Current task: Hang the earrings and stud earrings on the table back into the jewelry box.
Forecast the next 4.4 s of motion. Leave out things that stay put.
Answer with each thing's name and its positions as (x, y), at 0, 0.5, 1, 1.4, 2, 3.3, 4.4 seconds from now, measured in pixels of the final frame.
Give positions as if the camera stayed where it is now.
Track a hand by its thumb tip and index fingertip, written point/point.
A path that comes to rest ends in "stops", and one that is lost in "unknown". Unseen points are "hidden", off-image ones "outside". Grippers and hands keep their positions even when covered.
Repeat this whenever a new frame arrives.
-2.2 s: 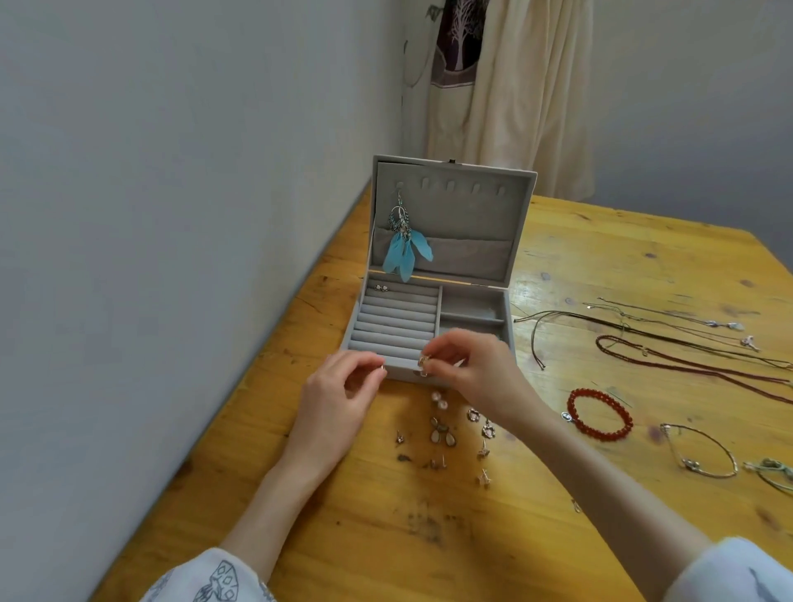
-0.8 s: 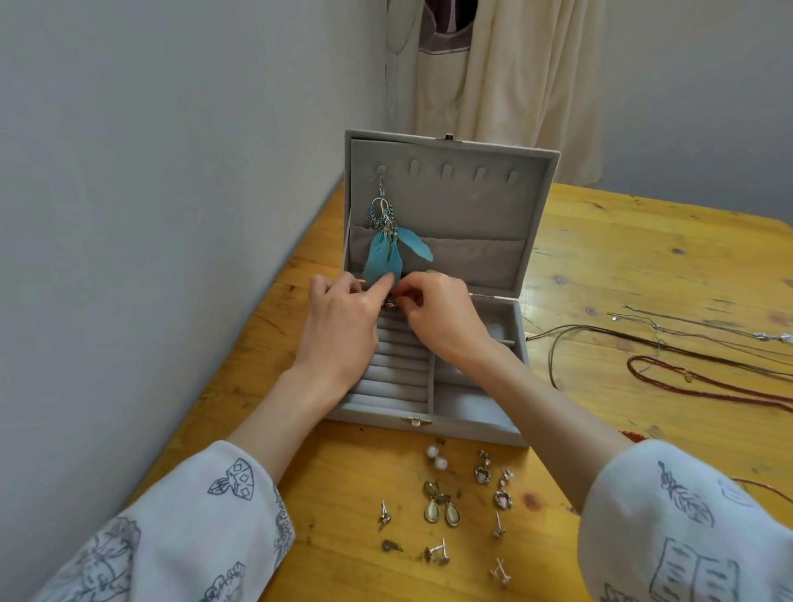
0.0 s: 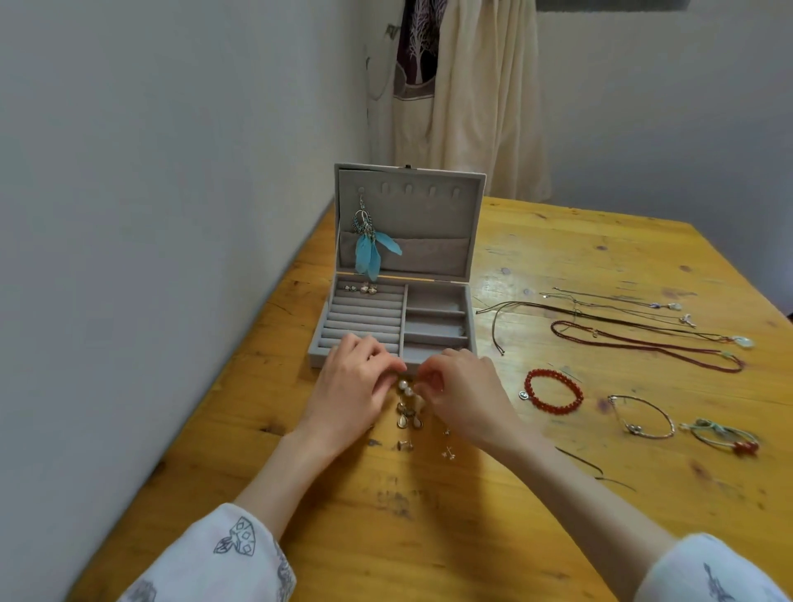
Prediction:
white pearl stud earring: (403, 385) (403, 389) (376, 313) (385, 278) (388, 287) (380, 291) (380, 291)
white pearl stud earring: (408, 392) (409, 393) (421, 297) (400, 281) (392, 289) stops
left hand: (394, 375)/(402, 364) (400, 393)/(403, 379) (379, 310)/(379, 306) (383, 272)/(384, 267) (389, 285)/(387, 276) (347, 407)/(357, 400) (369, 419)/(369, 412)
right hand: (413, 372)/(411, 367) (410, 372)/(403, 370) (419, 292)/(416, 287) (402, 277)/(400, 274) (398, 285)/(391, 284) (375, 414)/(364, 404) (369, 405)/(369, 408)

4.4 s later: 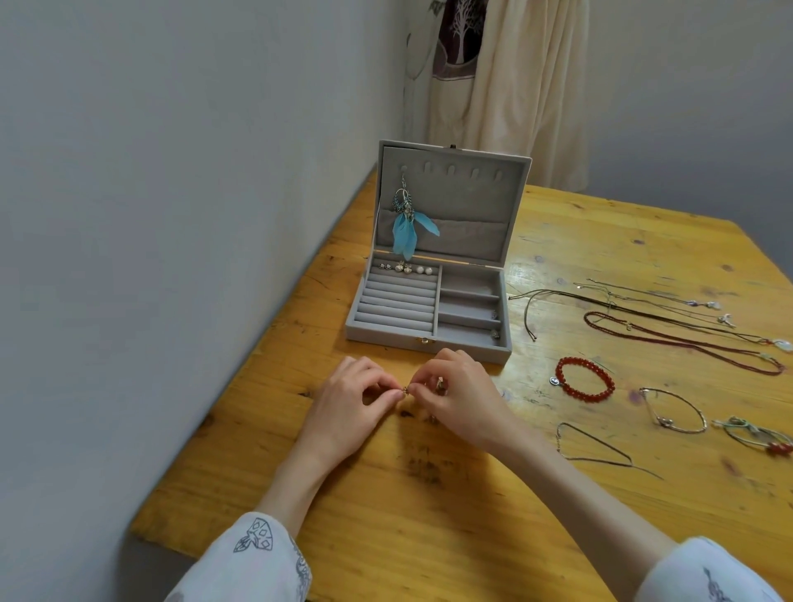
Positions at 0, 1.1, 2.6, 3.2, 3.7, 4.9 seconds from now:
tiny silver stud earring: (404, 391) (398, 376) (385, 371) (392, 376) (369, 345) (387, 267)
tiny silver stud earring: (408, 391) (402, 376) (393, 372) (395, 375) (412, 326) (390, 268)
left hand: (403, 391)/(403, 385) (395, 379)/(399, 377) (385, 371)/(386, 369) (391, 380)/(389, 371) (370, 345)/(373, 349) (388, 271)/(392, 266)
right hand: (404, 377)/(403, 381) (394, 376)/(398, 376) (395, 366)/(395, 369) (396, 370)/(396, 372) (409, 321)/(406, 325) (389, 260)/(388, 271)

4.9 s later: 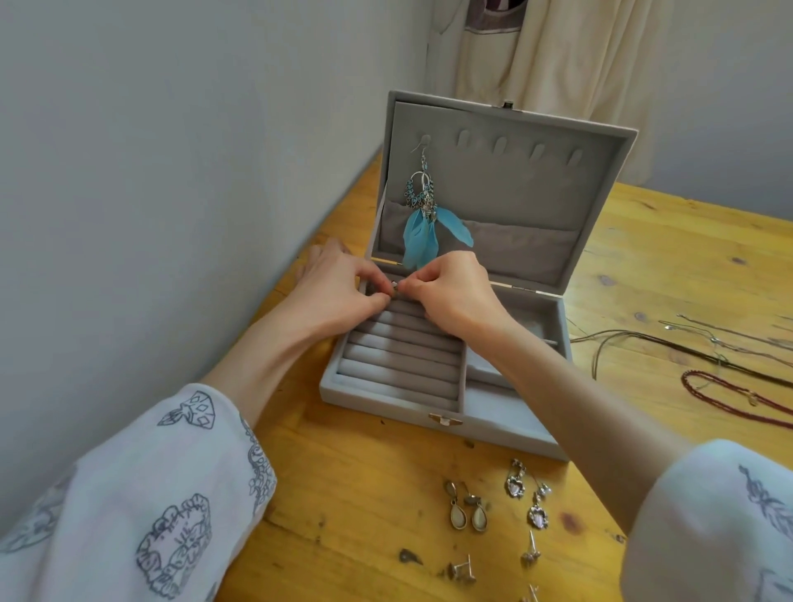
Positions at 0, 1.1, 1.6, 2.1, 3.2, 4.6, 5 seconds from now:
teardrop dangle earring: (456, 510) (456, 510) (456, 510) (456, 510) (456, 510) (402, 312) (406, 311)
teardrop dangle earring: (478, 515) (478, 515) (478, 515) (478, 515) (476, 511) (422, 313) (421, 310)
left hand: (394, 292)/(400, 285) (379, 275)/(388, 275) (372, 272)/(380, 263) (374, 276)/(381, 269) (456, 481)/(463, 458) (408, 278)/(410, 276) (410, 275)/(410, 268)
right hand: (396, 277)/(393, 292) (391, 283)/(392, 298) (391, 280)/(397, 278) (408, 291)/(386, 289) (472, 494)/(461, 467) (421, 298)/(420, 303) (424, 297)/(428, 305)

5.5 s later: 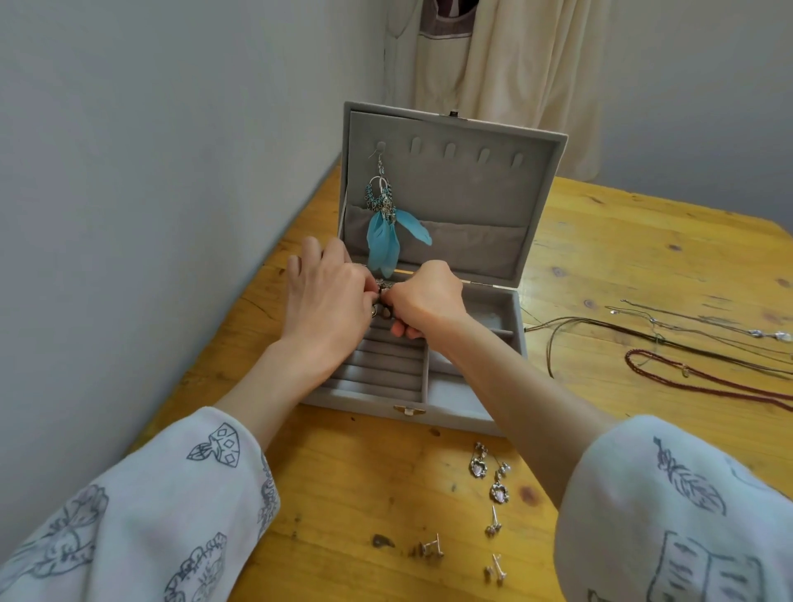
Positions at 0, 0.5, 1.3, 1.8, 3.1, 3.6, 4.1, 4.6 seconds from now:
flat-head silver stud earring: (425, 547) (425, 547) (420, 548) (417, 495) (405, 302) (405, 301) (413, 318) (413, 318)
flat-head silver stud earring: (439, 549) (439, 549) (430, 551) (437, 497) (412, 302) (411, 302) (420, 312) (420, 312)
left hand: (374, 280)/(372, 267) (385, 298)/(393, 280) (427, 545)/(436, 519) (418, 488)/(418, 478) (410, 292)/(398, 284) (403, 285)/(390, 280) (441, 384)/(455, 378) (470, 565)/(475, 553)
right hand: (390, 290)/(390, 302) (417, 296)/(405, 327) (434, 550)/(420, 532) (439, 491)/(426, 487) (410, 294)/(410, 294) (418, 289)/(417, 289) (509, 402)/(494, 397) (499, 575)/(495, 552)

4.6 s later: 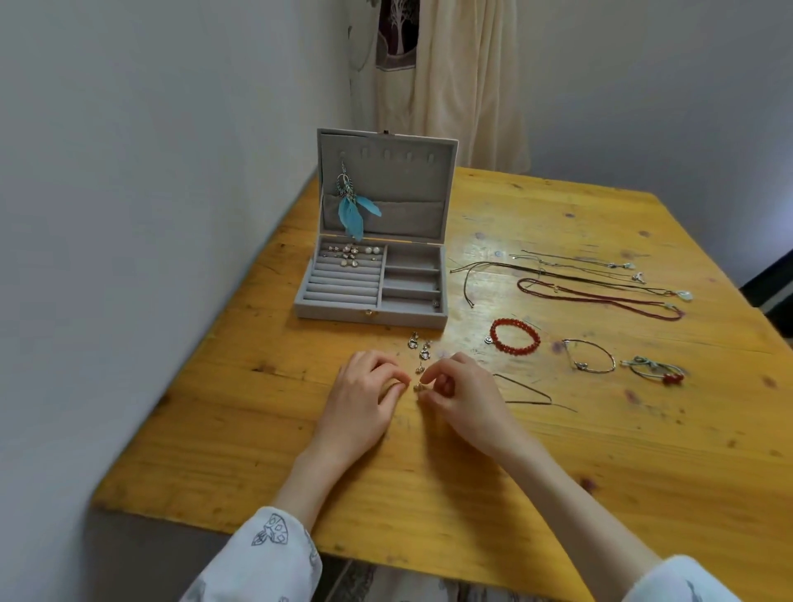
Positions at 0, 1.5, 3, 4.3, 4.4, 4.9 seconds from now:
crystal stud earring: (418, 389) (325, 252) (326, 261) stops
crystal stud earring: (423, 389) (334, 248) (330, 261) stops
small silver stud earring: (419, 370) (419, 370) (419, 370) (420, 374) (419, 372) (385, 317)
small silver stud earring: (423, 369) (423, 369) (423, 369) (425, 371) (426, 369) (401, 317)
left hand: (404, 385)/(408, 380) (326, 247)/(326, 245) (350, 292)/(358, 287) (422, 367)/(417, 364) (419, 364)/(414, 361) (384, 315)/(382, 316)
right hand: (419, 386)/(418, 377) (335, 247)/(335, 255) (391, 284)/(391, 293) (425, 362)/(422, 360) (423, 358)/(421, 358) (399, 313)/(399, 321)

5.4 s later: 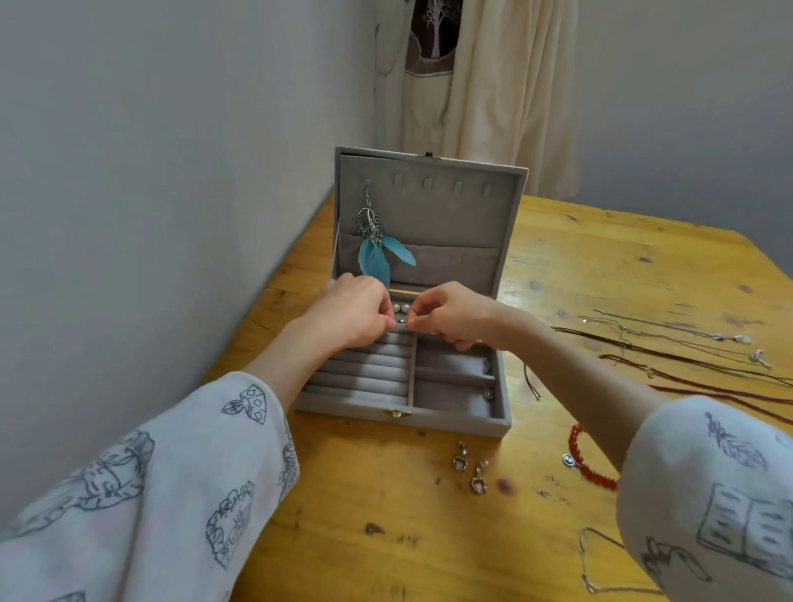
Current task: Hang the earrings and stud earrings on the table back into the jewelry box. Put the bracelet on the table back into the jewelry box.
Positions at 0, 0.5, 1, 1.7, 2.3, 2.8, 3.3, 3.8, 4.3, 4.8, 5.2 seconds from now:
thin silver chain bracelet: (605, 566) (605, 566) (605, 566) (605, 566) (605, 566) (610, 562) (562, 449) (467, 304) (470, 310) (445, 313) (460, 316)
left hand: (401, 316)/(396, 318) (402, 318)/(401, 319) (401, 314)/(402, 307) (442, 457)/(455, 443) (473, 478)/(475, 433) (475, 491)/(478, 461) (554, 460)/(562, 443) (445, 287)/(447, 296) (475, 291)/(474, 293) (455, 298)/(458, 284) (442, 305)/(440, 300)
right hand: (404, 321)/(405, 329) (403, 325)/(402, 330) (400, 320)/(403, 320) (489, 443)/(486, 454) (530, 461)/(516, 457) (617, 532)/(609, 545) (559, 403)/(562, 412) (495, 309)/(485, 307) (476, 271)/(464, 257) (487, 270)/(475, 264) (488, 305)/(477, 306)

